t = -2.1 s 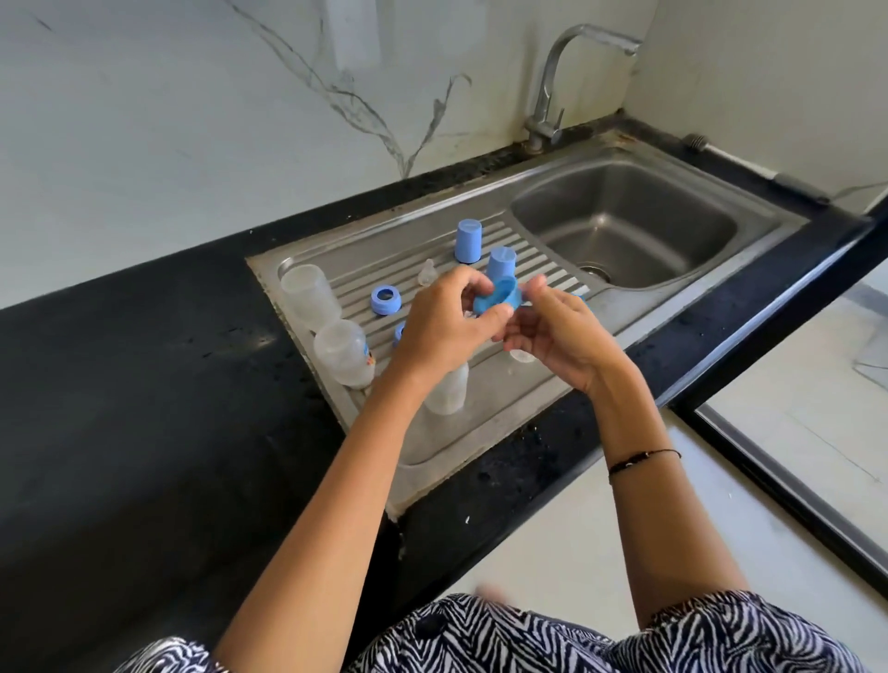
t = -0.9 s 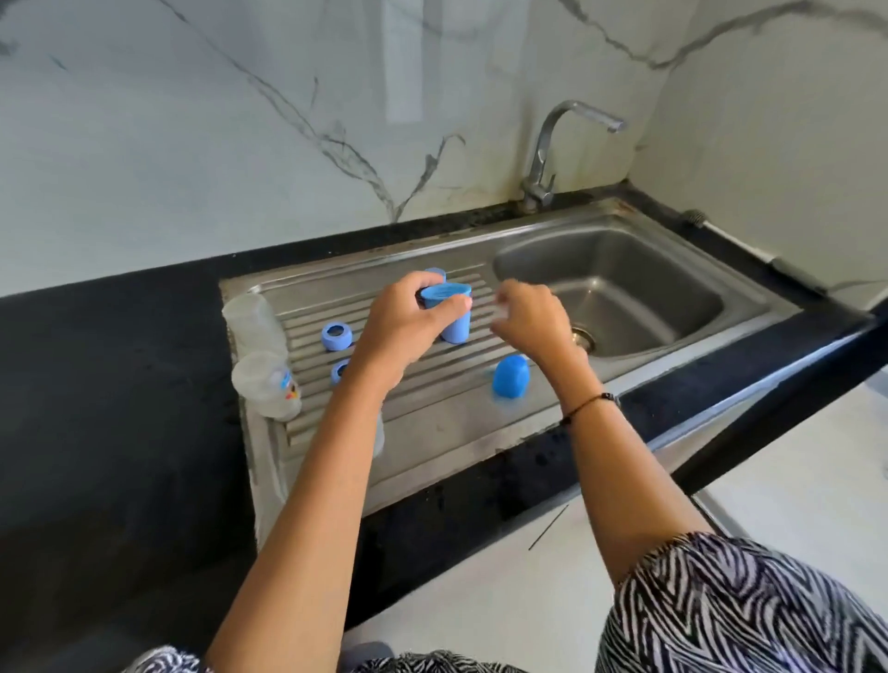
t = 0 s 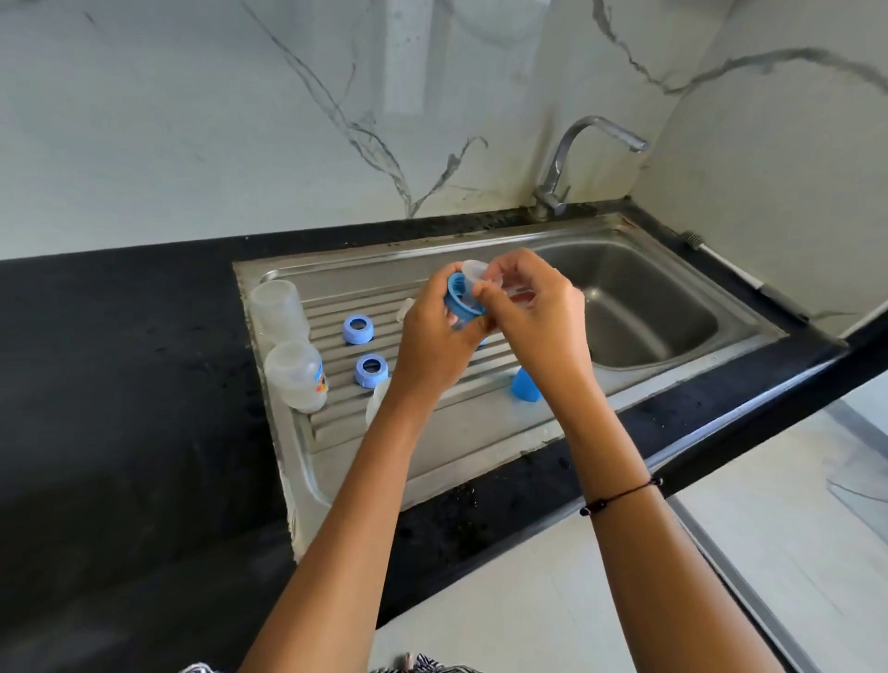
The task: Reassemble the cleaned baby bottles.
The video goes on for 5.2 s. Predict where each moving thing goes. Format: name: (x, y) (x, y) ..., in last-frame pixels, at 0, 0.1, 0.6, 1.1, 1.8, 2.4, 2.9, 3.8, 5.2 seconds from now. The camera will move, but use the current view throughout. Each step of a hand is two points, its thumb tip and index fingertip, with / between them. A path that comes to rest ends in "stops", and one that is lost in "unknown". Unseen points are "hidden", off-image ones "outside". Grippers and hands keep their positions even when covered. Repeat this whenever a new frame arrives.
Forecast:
turquoise collar ring: (462, 297) (457, 297) (479, 282) (471, 276) (471, 305) (452, 301) (454, 310) (395, 388) (493, 276)
clear silicone nipple: (475, 275) (466, 277) (479, 275) (472, 298) (489, 303) (480, 294) (472, 311) (402, 371) (501, 247)
plain clear baby bottle: (376, 404) (376, 404) (376, 404) (376, 404) (376, 404) (376, 404) (376, 404) (393, 423) (469, 324)
left hand: (498, 312)/(476, 272) (494, 312)/(471, 271) (509, 288)/(490, 244) (458, 249)/(475, 272) (470, 268)/(489, 287) (443, 290)/(466, 285) (445, 291)/(465, 292) (414, 416)/(396, 362) (504, 314)/(463, 240)
right hand: (478, 278)/(485, 280) (469, 280)/(473, 282) (474, 326)/(467, 309) (470, 305)/(474, 338) (478, 303)/(485, 310) (458, 296)/(475, 279) (464, 313)/(466, 308) (393, 401)/(386, 367) (512, 253)/(480, 248)

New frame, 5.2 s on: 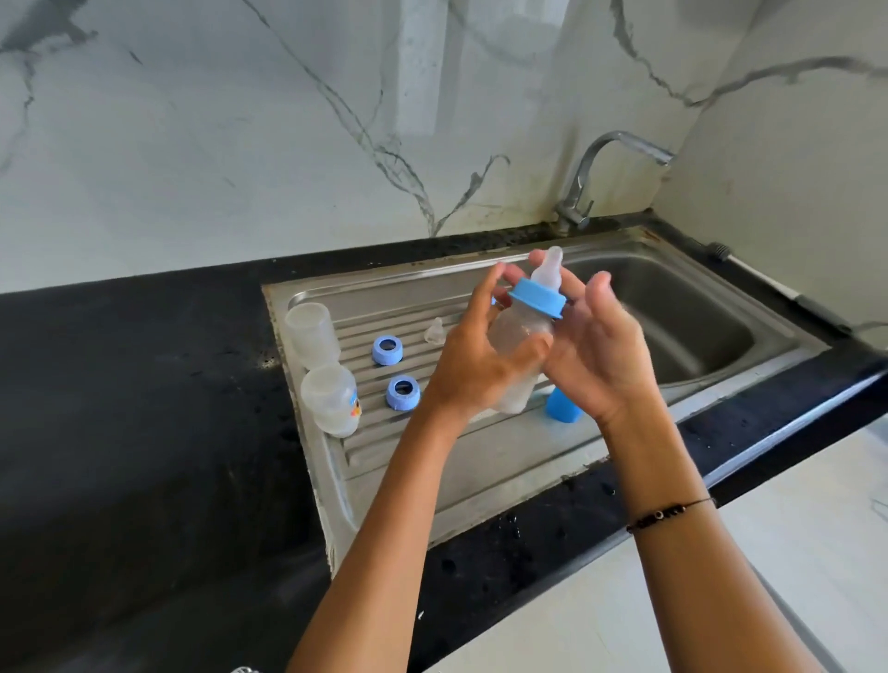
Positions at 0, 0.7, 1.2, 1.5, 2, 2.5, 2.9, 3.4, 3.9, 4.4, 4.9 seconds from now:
turquoise collar ring: (538, 297) (527, 305) (551, 311) (536, 313) (522, 323) (518, 317) (515, 330) (526, 340) (518, 348) hidden hidden
clear silicone nipple: (549, 268) (555, 287) (566, 285) (553, 290) (532, 299) (527, 291) (528, 310) hidden hidden hidden hidden
plain clear baby bottle: (516, 347) (514, 347) (536, 365) (532, 344) (513, 369) (507, 368) (493, 374) (509, 377) (509, 367) (492, 367) (496, 251)
blue dome cap: (562, 407) (562, 407) (562, 407) (562, 407) (561, 382) (554, 295) (556, 294) (544, 318) (529, 316) (493, 306) (505, 205)
left hand: (555, 336)/(503, 260) (557, 345)/(464, 254) (574, 343)/(486, 273) (558, 339)/(510, 272) (539, 345)/(522, 318) (537, 338)/(526, 321) (526, 353)/(518, 321) (551, 366)/(522, 315) (545, 363)/(511, 327) (520, 370)/(487, 313) (486, 256)/(483, 214)
right hand: (560, 273)/(522, 268) (534, 296)/(513, 309) (567, 285)/(520, 300) (552, 285)/(535, 328) (547, 375)/(557, 372) (553, 314)/(546, 309) (559, 309)/(538, 271) (555, 340)/(516, 305) (489, 307)/(541, 327) (478, 339)/(497, 315) (491, 228)/(508, 204)

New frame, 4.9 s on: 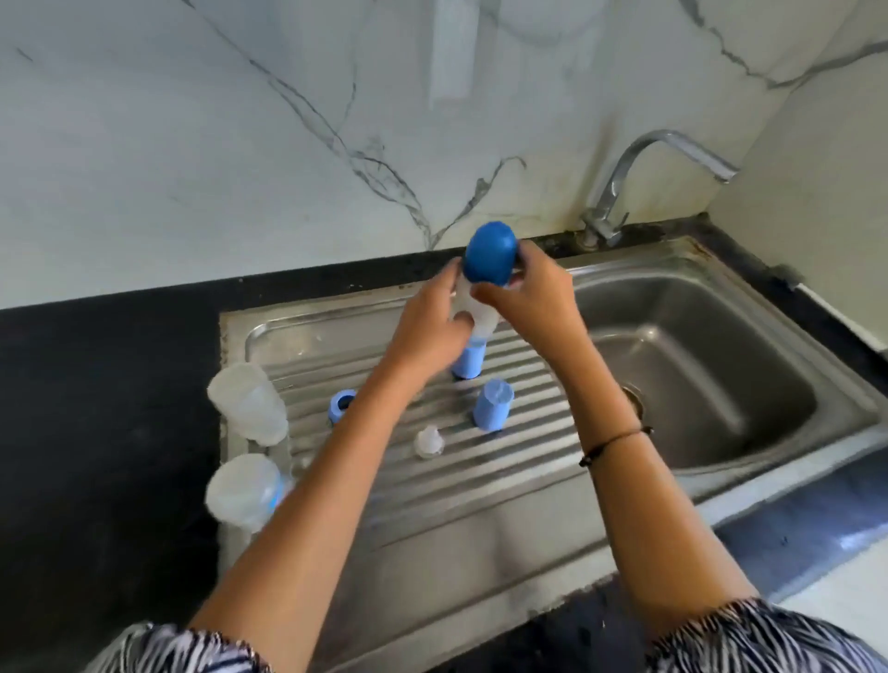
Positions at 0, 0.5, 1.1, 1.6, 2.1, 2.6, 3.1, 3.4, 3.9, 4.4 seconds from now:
baby bottle with colorful print: (248, 493) (248, 493) (248, 493) (258, 501) (268, 510) (152, 79) (292, 30) (267, 103) (288, 191) (316, 209)
periwinkle collar ring: hidden hidden hidden (349, 479) (357, 473) (350, 187) outside (524, 157) (509, 254) (468, 270)
left hand: (463, 316)/(466, 257) (464, 296)/(462, 259) (448, 334)/(441, 281) (286, 454)/(285, 413) (271, 498)/(252, 437) (14, 17)/(97, 47) outside/(311, 51) outside/(242, 47) (269, 79)/(296, 139) (240, 145)/(300, 185)
right hand: (470, 283)/(498, 247) (470, 273)/(484, 254) (509, 278)/(494, 250) (353, 464)/(336, 431) (356, 482)/(356, 441) (475, 33)/(372, 112) (564, 85)/(529, 122) (556, 49)/(493, 69) (463, 220)/(509, 244) (475, 229)/(477, 215)

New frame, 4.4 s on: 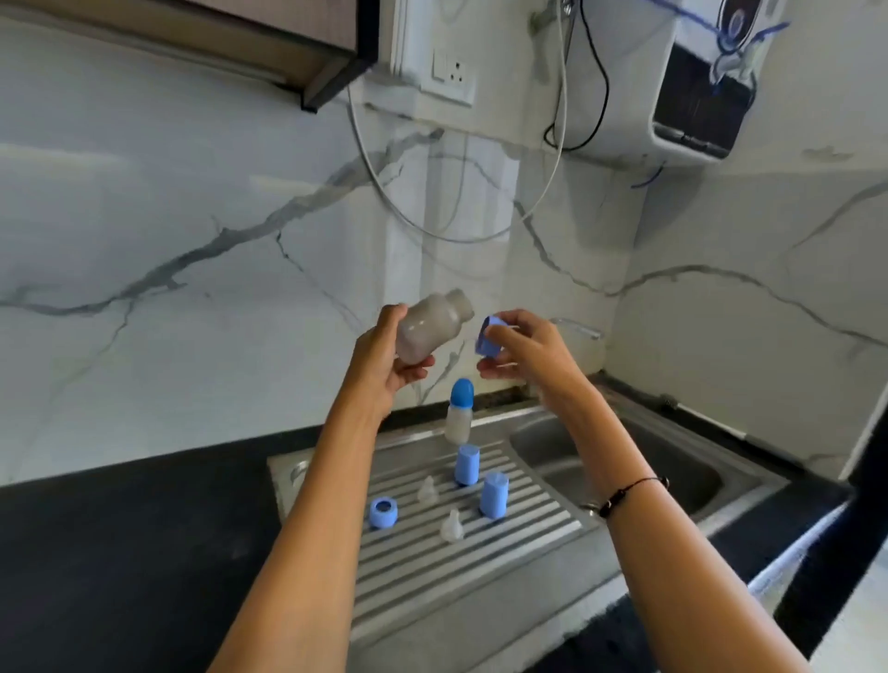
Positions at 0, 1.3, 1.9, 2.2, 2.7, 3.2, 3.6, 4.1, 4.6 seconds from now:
baby bottle with colorful print: (431, 325) (448, 593) stops
periwinkle collar ring: (491, 337) (473, 501) (428, 496) (430, 455) (454, 434) (466, 451) (457, 465) (445, 459) (448, 458)
clear silicone nipple: (452, 527) (452, 527) (447, 529) (462, 447) (504, 422) (500, 474) (481, 436) (453, 451) (448, 453)
left hand: (406, 306)/(418, 321) (441, 544)/(416, 489) (449, 506)/(422, 477) (450, 463)/(432, 445) (474, 435)/(458, 428) (485, 451)/(468, 440) (479, 468)/(459, 451) (467, 461)/(447, 437) (467, 461)/(446, 440)
right hand: (488, 329)/(486, 326) (478, 488)/(468, 502) (451, 522)/(450, 527) (456, 428)/(479, 455) (501, 415)/(505, 423) (503, 466)/(512, 476) (485, 434)/(478, 408) (459, 456)/(450, 444) (495, 451)/(460, 427)

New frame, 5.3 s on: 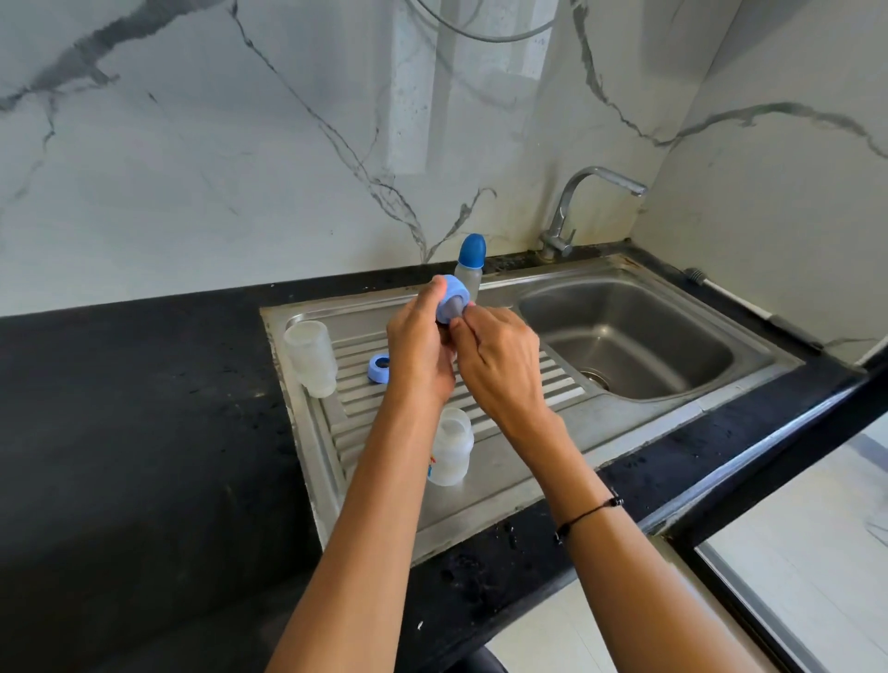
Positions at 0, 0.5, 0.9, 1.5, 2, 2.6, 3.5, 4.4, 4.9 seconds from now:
baby bottle with colorful print: (450, 448) (450, 448) (450, 448) (450, 448) (450, 448) (448, 452) (470, 368) (479, 360) (465, 401)
periwinkle collar ring: (451, 298) (445, 315) (438, 314) (436, 330) (459, 347) (455, 416) (485, 317) (494, 307) (480, 364)
clear silicone nipple: (455, 308) (456, 326) (449, 321) (447, 327) (464, 334) (456, 395) (495, 289) (506, 281) (501, 345)
left hand: (442, 282)/(458, 289) (434, 290)/(449, 301) (434, 301)/(453, 310) (422, 304)/(456, 328) (443, 318)/(471, 361) (462, 465)/(464, 417) (485, 345)/(493, 340) (503, 335)/(511, 344) (495, 386)/(489, 369)
right hand: (465, 313)/(468, 343) (433, 326)/(452, 305) (459, 310)/(448, 314) (442, 332)/(445, 312) (453, 345)/(451, 325) (447, 408)/(447, 402) (499, 300)/(478, 289) (499, 287)/(455, 309) (460, 355)/(456, 362)

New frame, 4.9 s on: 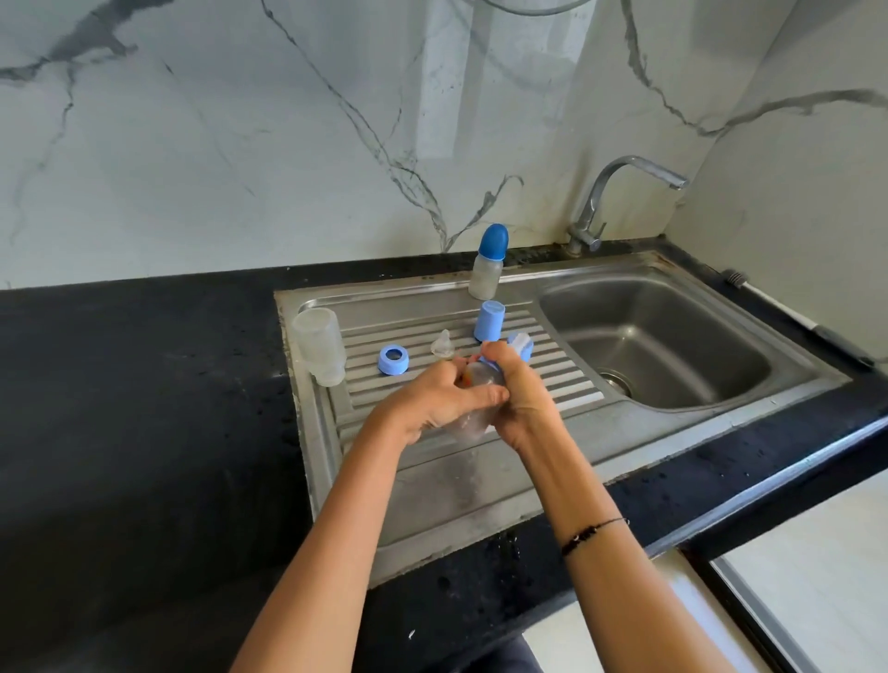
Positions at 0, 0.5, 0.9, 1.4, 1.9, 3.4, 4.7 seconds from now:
baby bottle with colorful print: (473, 402) (453, 380) (449, 351) (464, 367) (440, 381) (458, 337) (428, 276)
periwinkle collar ring: (493, 364) (471, 339) (457, 305) (481, 316) (467, 337) (464, 309) (430, 258)
clear silicone nipple: (516, 346) (483, 316) (465, 279) (490, 286) (482, 318) hidden hidden
periwinkle flat-topped cap: (522, 348) (507, 354) (550, 273) (530, 336) (524, 303) (476, 278) (432, 238)
left hand: (506, 389)/(502, 370) (480, 360)/(471, 354) (477, 325)/(469, 323) (488, 339)/(486, 333) (481, 367)/(465, 345) (449, 325)/(454, 307) (424, 306)/(423, 280)
right hand: (471, 353)/(467, 360) (501, 363)/(500, 330) (553, 263)/(539, 290) (532, 341)/(532, 342) (538, 316)/(520, 278) (445, 330)/(463, 305) (424, 291)/(425, 273)

